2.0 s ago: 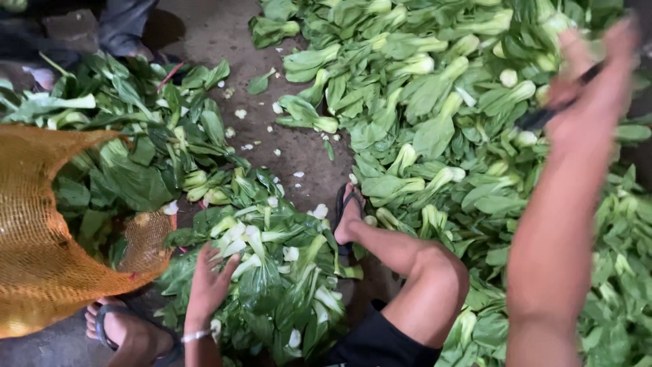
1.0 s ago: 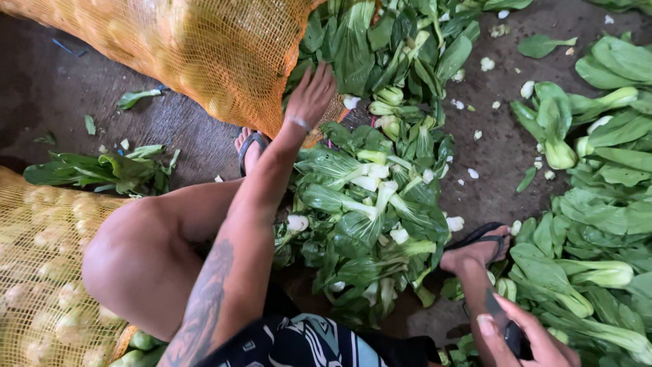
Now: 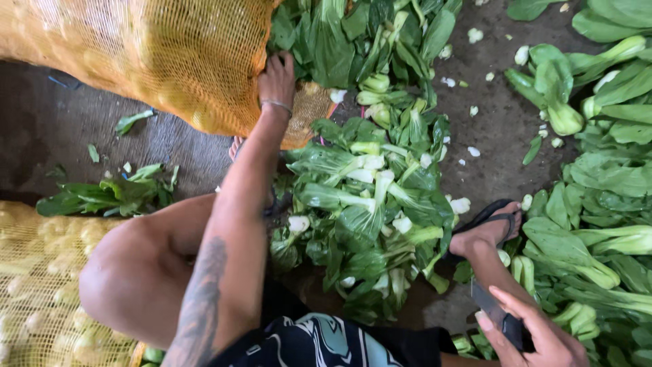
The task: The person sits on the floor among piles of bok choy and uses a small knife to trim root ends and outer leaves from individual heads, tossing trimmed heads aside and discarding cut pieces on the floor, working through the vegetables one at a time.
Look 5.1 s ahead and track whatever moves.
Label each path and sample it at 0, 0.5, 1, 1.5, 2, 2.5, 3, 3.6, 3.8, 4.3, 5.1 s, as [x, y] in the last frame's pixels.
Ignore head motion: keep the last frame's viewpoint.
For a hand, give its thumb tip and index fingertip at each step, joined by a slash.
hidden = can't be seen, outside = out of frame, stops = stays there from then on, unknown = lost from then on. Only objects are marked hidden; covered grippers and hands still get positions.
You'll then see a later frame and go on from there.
small black-handled knife: [501, 319] [505, 322] [544, 328] [517, 248] [533, 318] [490, 295] [423, 295] [419, 298] [416, 298] [419, 296] [496, 274]
large bok choy head: [285, 41] [292, 102] [346, 87] [568, 285] [474, 288] [404, 255] [407, 247] [407, 258] [403, 262] [398, 265] [392, 301]
left hand: [285, 67]/[282, 41] [306, 123]/[310, 117] [348, 114]/[350, 107] [468, 215]/[457, 204] [407, 299]/[416, 225] [408, 280]/[399, 210] [422, 263]/[393, 205] [421, 276]/[394, 220] [418, 278]/[391, 224] [407, 279]/[385, 227] [401, 316]/[391, 257]
right hand: [488, 319]/[498, 290] [491, 315]/[502, 293] [515, 311]/[525, 289] [567, 240]/[503, 222] [446, 306]/[541, 257] [467, 288]/[480, 266] [420, 308]/[442, 287] [413, 312]/[439, 289] [413, 313]/[441, 290] [414, 311]/[443, 290] [491, 289]/[504, 271]

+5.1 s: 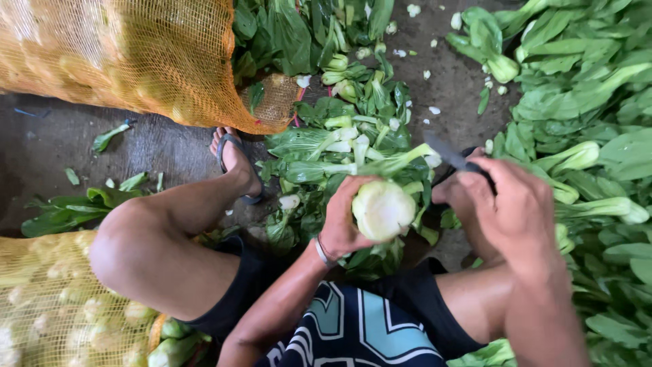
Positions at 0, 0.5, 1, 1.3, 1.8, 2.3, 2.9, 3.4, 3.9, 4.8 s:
small black-handled knife: [461, 162] [426, 182] [453, 189] [503, 192] [505, 207] outside [448, 203] [455, 226] [472, 229] [508, 147]
large bok choy head: [382, 210] [389, 191] [413, 200] [440, 205] [433, 216] outside hidden hidden hidden hidden
bok choy head with ribbed stalks: hidden hidden hidden hidden hidden hidden hidden [253, 37] [254, 40] [464, 126]
left hand: [395, 233]/[375, 179] [388, 199]/[382, 155] [363, 162]/[358, 141] [357, 204]/[336, 168] [343, 189]/[327, 162] [342, 182]/[325, 158] [314, 124]/[301, 102] [273, 77]/[278, 49] [281, 69]/[272, 63] [431, 104]/[431, 89]
right hand: [459, 174]/[467, 160] [388, 222]/[407, 168] [410, 230]/[425, 178] [451, 230]/[469, 176] [458, 217]/[481, 198] outside [452, 210]/[442, 190] [455, 231]/[438, 204] [463, 235]/[451, 205] [522, 142]/[493, 143]

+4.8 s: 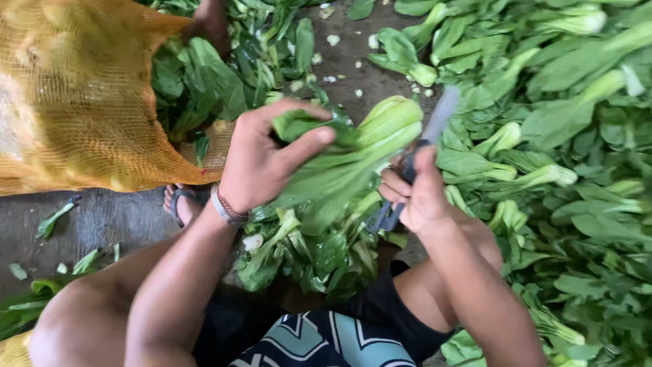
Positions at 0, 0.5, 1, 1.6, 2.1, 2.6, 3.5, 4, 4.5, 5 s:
small black-handled knife: [416, 153] [384, 178] [362, 213] [356, 216] [356, 224] [357, 231] [379, 206] [375, 205] [386, 217] [443, 188]
bok choy head with ribbed stalks: [351, 151] [346, 181] [322, 188] [327, 198] [331, 214] [329, 222] [332, 225] [343, 204] [354, 224] [385, 205]
left hand: [324, 136]/[322, 122] [363, 228]/[332, 147] [345, 220]/[327, 167] [350, 234]/[333, 175] [348, 250]/[339, 187] [342, 257]/[340, 196] [342, 265]/[340, 195] [342, 215]/[338, 180] [339, 219]/[340, 201] [308, 236]/[303, 201]
right hand: [423, 147]/[404, 151] [345, 211]/[361, 166] [354, 220]/[362, 198] [347, 225]/[371, 209] [351, 235]/[369, 207] [358, 240]/[373, 212] [390, 208]/[384, 217] [345, 237]/[354, 185] [359, 249]/[356, 197] [400, 220]/[408, 171]

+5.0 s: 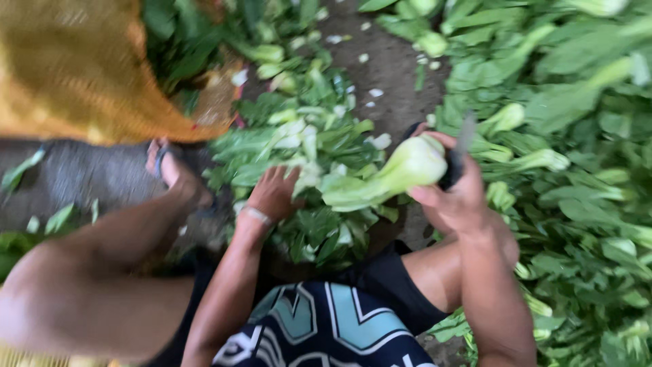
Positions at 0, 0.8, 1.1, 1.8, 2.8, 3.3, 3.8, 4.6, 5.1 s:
small black-handled knife: [456, 158] outside [510, 155] [436, 176] [462, 135] [458, 122] [387, 164] [388, 179] [364, 185]
bok choy head with long pale stalks: hidden hidden hidden [173, 24] [301, 55] [365, 164] [326, 185] [274, 193] [278, 177]
small leafy bok choy head: hidden hidden hidden hidden outside [548, 131] [404, 159] [321, 184] [314, 238]
left hand: [303, 202]/[299, 166] [291, 184]/[277, 155] [292, 166]/[276, 138] [196, 74]/[192, 38] [292, 68]/[286, 52] [323, 150]/[316, 127] [351, 209]/[318, 170] [254, 171]/[264, 156] [294, 180]/[285, 155]
right hand: [409, 188]/[420, 139] outside [509, 135]/[504, 132] [424, 181]/[425, 161] [440, 135]/[439, 131] [457, 149]/[417, 124] [390, 147]/[365, 147] [370, 160]/[375, 172] [347, 189]/[359, 187]

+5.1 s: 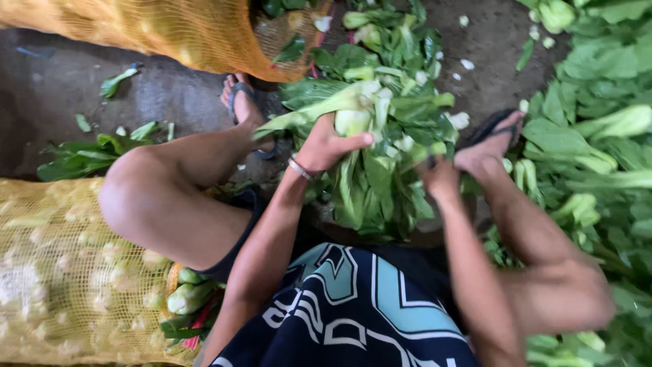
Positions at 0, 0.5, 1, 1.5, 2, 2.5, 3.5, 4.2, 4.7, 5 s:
small black-handled knife: [431, 163] [432, 144] [413, 154] [464, 149] [402, 180] [398, 178] [390, 196] [424, 188] [601, 292] [463, 215]
bok choy head with long pale stalks: [352, 133] [384, 168] [391, 164] [357, 155] [376, 151] [378, 148] [369, 175] [402, 185] hidden hidden
left hand: [368, 138]/[363, 112] [389, 188]/[392, 160] [380, 188]/[392, 138] [364, 179]/[380, 140] [384, 183]/[378, 132] [387, 166]/[364, 128] [389, 178]/[357, 156] [406, 210]/[406, 159] [396, 185]/[368, 165] [389, 182]/[380, 161]
right hand: [412, 163]/[424, 164] [406, 147]/[411, 138] [388, 183]/[411, 144] [425, 164]/[428, 133] [396, 190]/[413, 172] [384, 185]/[412, 178] [380, 203]/[412, 196] [402, 197]/[417, 176] [631, 279]/outside [460, 210]/[457, 197]

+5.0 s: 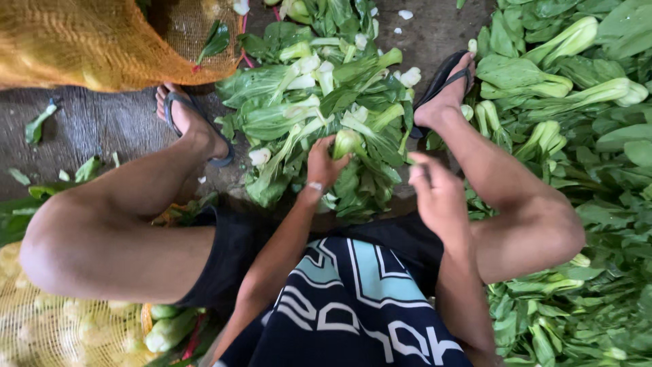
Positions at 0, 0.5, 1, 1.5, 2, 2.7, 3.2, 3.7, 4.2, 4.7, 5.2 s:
small black-handled knife: [424, 173] [394, 163] [378, 182] [379, 194] [421, 175] [475, 150] [424, 157] [400, 139] [396, 135] [355, 172] [354, 185]
small leafy bok choy head: [348, 151] [366, 151] [354, 161] [354, 179] [362, 168] [303, 152] [306, 167] [357, 166] [327, 140] [323, 159] [328, 171]
left hand: [352, 154]/[338, 136] [367, 168]/[370, 133] [359, 178]/[362, 144] [358, 202]/[365, 159] [372, 198]/[359, 150] [271, 125]/[298, 102] [300, 147]/[326, 109] [374, 186]/[366, 142] [347, 156]/[329, 124] [346, 188]/[343, 155] [347, 199]/[347, 163]
right hand: [419, 169]/[414, 157] [392, 168]/[405, 158] [370, 190]/[398, 174] [374, 196]/[408, 181] [381, 195]/[407, 159] [424, 162]/[430, 138] [382, 161]/[390, 138] [363, 169]/[368, 144] [364, 160]/[384, 145] [348, 182]/[369, 161] [345, 195]/[375, 174]

